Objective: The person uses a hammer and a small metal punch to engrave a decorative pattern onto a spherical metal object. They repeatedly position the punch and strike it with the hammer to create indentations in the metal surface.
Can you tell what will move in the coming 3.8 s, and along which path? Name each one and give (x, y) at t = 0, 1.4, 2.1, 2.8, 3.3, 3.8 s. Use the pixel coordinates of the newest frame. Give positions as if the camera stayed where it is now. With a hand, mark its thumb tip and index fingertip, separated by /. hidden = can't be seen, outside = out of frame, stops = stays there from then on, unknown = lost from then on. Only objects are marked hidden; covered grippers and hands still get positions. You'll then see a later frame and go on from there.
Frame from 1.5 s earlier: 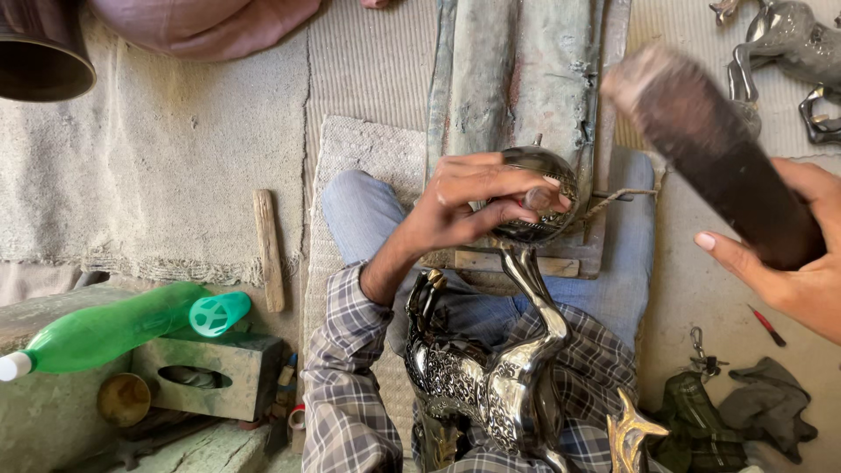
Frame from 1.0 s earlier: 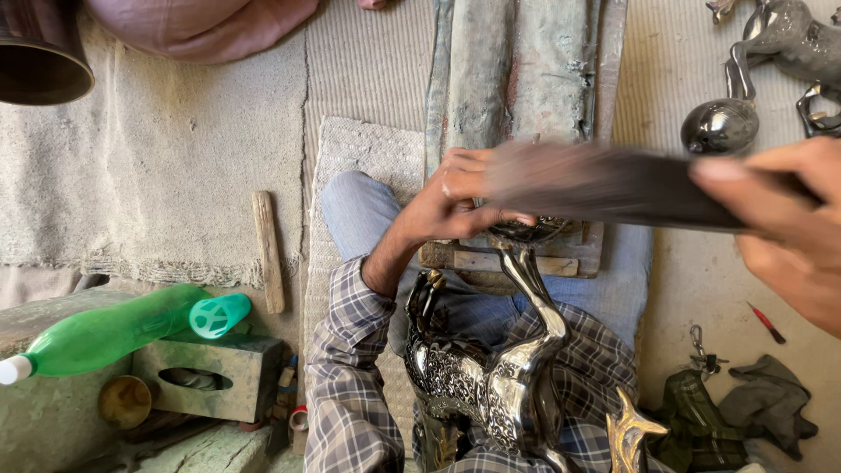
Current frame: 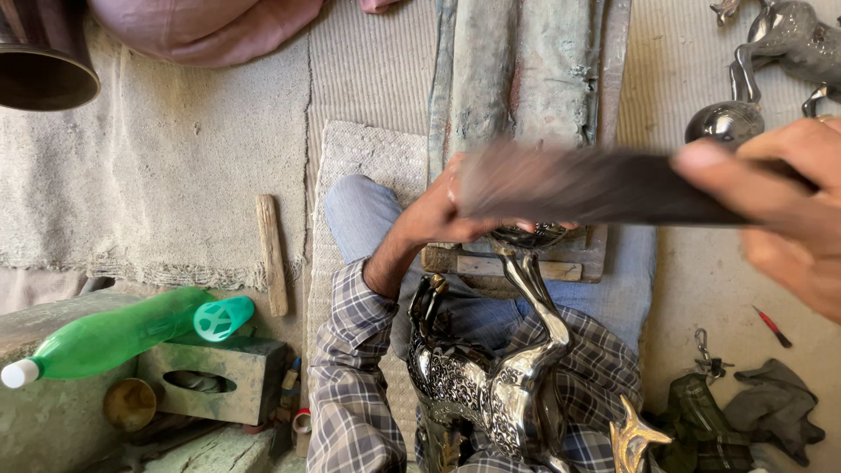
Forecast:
dark wooden mallet stick: (624, 187) (677, 203) (739, 182) (661, 154) (742, 142) (649, 155)
left hand: (518, 223)/(538, 202) (554, 175)/(590, 109) (551, 185)/(586, 126) (549, 189)/(592, 135) (549, 190)/(589, 139) (547, 187)/(585, 140)
right hand: (738, 205)/(709, 142) (625, 254)/(671, 206) (666, 224)/(697, 209) (668, 218)/(704, 134) (667, 216)/(706, 150) (678, 205)/(715, 129)

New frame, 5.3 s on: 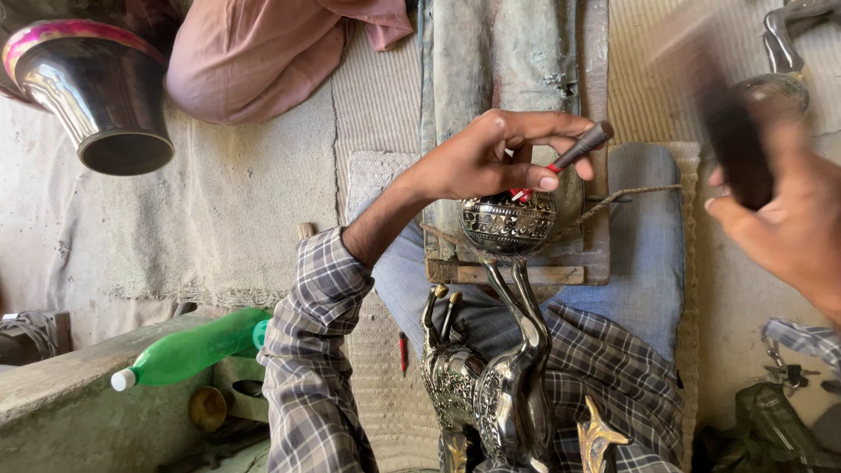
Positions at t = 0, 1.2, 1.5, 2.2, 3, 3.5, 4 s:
dark wooden mallet stick: (725, 118) (673, 120) (757, 87) (683, 112) (829, 108) (735, 77) (818, 38)
metal punch with red band: (565, 159) (547, 152) (547, 153) (550, 154) (561, 140) (526, 124) (531, 140)
left hand: (558, 182)/(596, 124) (538, 179)/(570, 119) (539, 181)/(571, 125) (540, 178)/(577, 122) (550, 174)/(589, 106) (529, 156)/(546, 91) (529, 170)/(546, 103)
right hand: (700, 200)/(748, 113) (728, 175)/(735, 76) (733, 179)/(752, 63) (741, 166)/(772, 39) (743, 169)/(772, 131) (727, 179)/(759, 55) (745, 135)/(799, 37)

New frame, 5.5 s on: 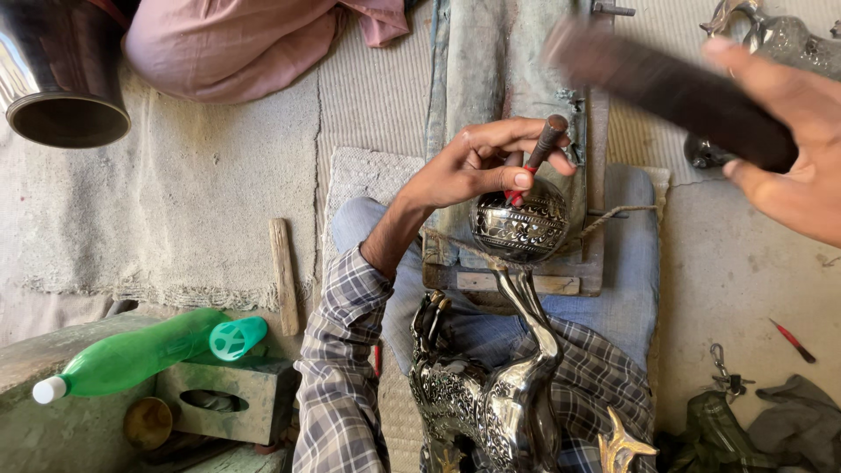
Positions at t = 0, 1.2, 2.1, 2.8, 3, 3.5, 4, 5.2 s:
dark wooden mallet stick: (673, 92) (673, 101) (618, 108) (639, 78) (639, 81) (715, 59) (628, 100) (667, 158)
metal punch with red band: (539, 155) (521, 139) (513, 159) (517, 155) (518, 155) (519, 157) (515, 157) (504, 186)
left hand: (529, 181)/(556, 131) (522, 168)/(539, 106) (513, 180)/(535, 131) (510, 179)/(535, 133) (510, 180)/(535, 137) (512, 181)/(537, 140) (518, 174)/(540, 134) (513, 214)/(516, 166)
right hand: (733, 157)/(699, 52) (720, 176)/(704, 68) (714, 152)/(691, 60) (718, 154)/(668, 47) (728, 154)/(670, 50) (716, 154)/(675, 29) (746, 143)/(672, 62) (713, 208)/(709, 136)

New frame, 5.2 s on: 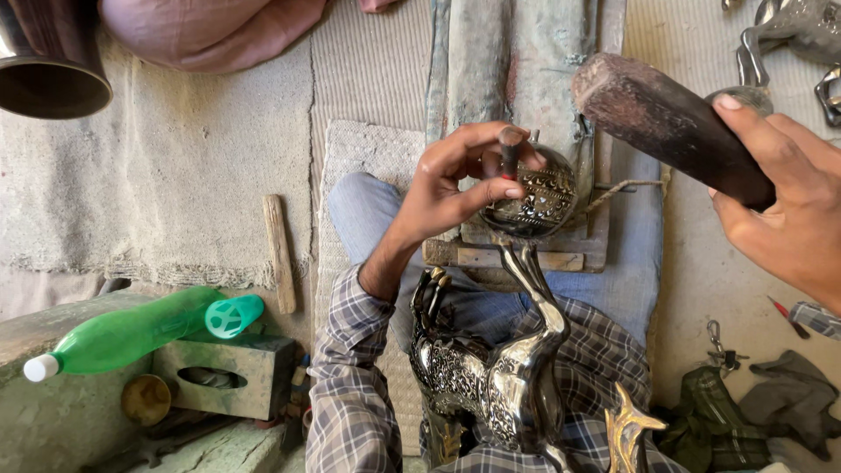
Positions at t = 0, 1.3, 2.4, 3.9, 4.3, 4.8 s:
dark wooden mallet stick: (677, 129) (614, 174) (653, 168) (608, 57) (586, 34) (537, 60)
metal punch with red band: (509, 158) hidden hidden (497, 160) (498, 165) (489, 160)
left hand: (517, 187)/(522, 137) (515, 207)/(527, 208) (527, 211)/(542, 194) (516, 181)/(496, 135) (521, 187)/(496, 141) (514, 183)/(482, 136)
right hand: (720, 181)/(723, 104) (750, 170)/(667, 132) (801, 152)/(720, 132) (753, 93)/(641, 50) (722, 70)/(600, 46) (669, 68)/(573, 7)

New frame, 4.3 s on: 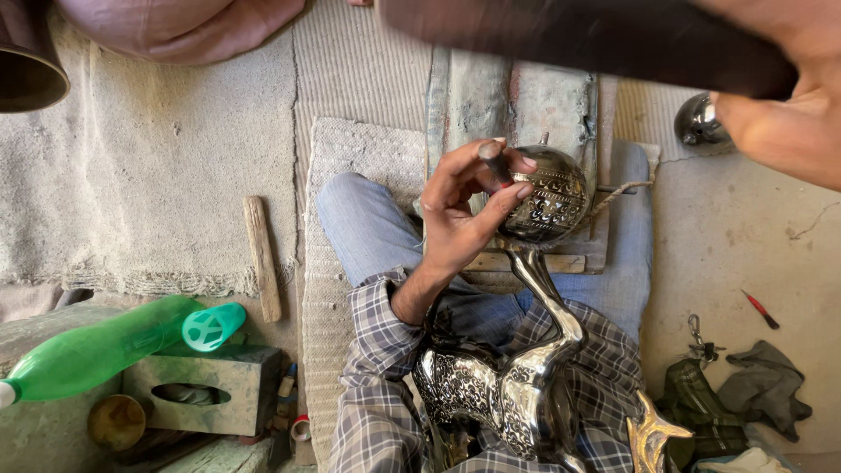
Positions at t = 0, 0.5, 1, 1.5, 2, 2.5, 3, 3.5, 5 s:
dark wooden mallet stick: (591, 37) (552, 62) (566, 102) (573, 50) (560, 105) (572, 79) (780, 77) (650, 277) (684, 271)
metal punch with red band: (499, 167) (489, 161) (488, 163) (486, 160) (492, 165) (489, 158) (417, 191) (392, 271) (425, 205)
left hand: (522, 189)/(498, 142) (514, 185)/(482, 137) (511, 181)/(484, 143) (508, 182)/(485, 137) (508, 178)/(487, 132) (505, 179)/(491, 140) (424, 207)/(418, 174) (397, 288)/(397, 261) (438, 218)/(432, 197)
right hand: (718, 75)/(605, 49) (679, 73)/(590, 9) (709, 92)/(583, 57) (695, 94)/(575, 38) (689, 101)/(572, 53) (701, 96)/(591, 36) (717, 133)/(781, 40) (657, 268)/(693, 231) (655, 282)/(699, 254)

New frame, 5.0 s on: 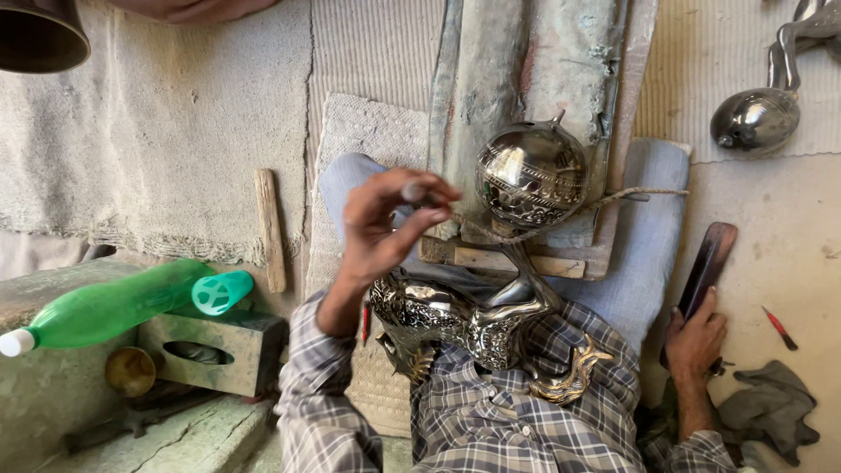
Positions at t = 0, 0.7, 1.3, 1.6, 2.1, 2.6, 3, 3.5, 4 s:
dark wooden mallet stick: (703, 282) (628, 198) (444, 271) (526, 229) (504, 221) (548, 212) (552, 213) (544, 188) (588, 184)
metal punch with red band: (426, 196) (465, 200) hidden hidden hidden hidden hidden hidden hidden
left hand: (439, 210)/(433, 189) (485, 212)/(449, 192) (493, 239)/(498, 210) (492, 233)/(495, 205) (500, 232)/(503, 202) (510, 228)/(512, 199) (512, 226)/(513, 196) (514, 221)/(517, 192) (511, 223)/(520, 194)
right hand: (670, 290)/(722, 267) (653, 277)/(685, 193) (591, 235)/(497, 249) (620, 225)/(520, 212) (677, 225)/(543, 188) (669, 199)/(555, 180) (701, 220)/(573, 173) (709, 189)/(599, 152) (754, 188)/(635, 157)

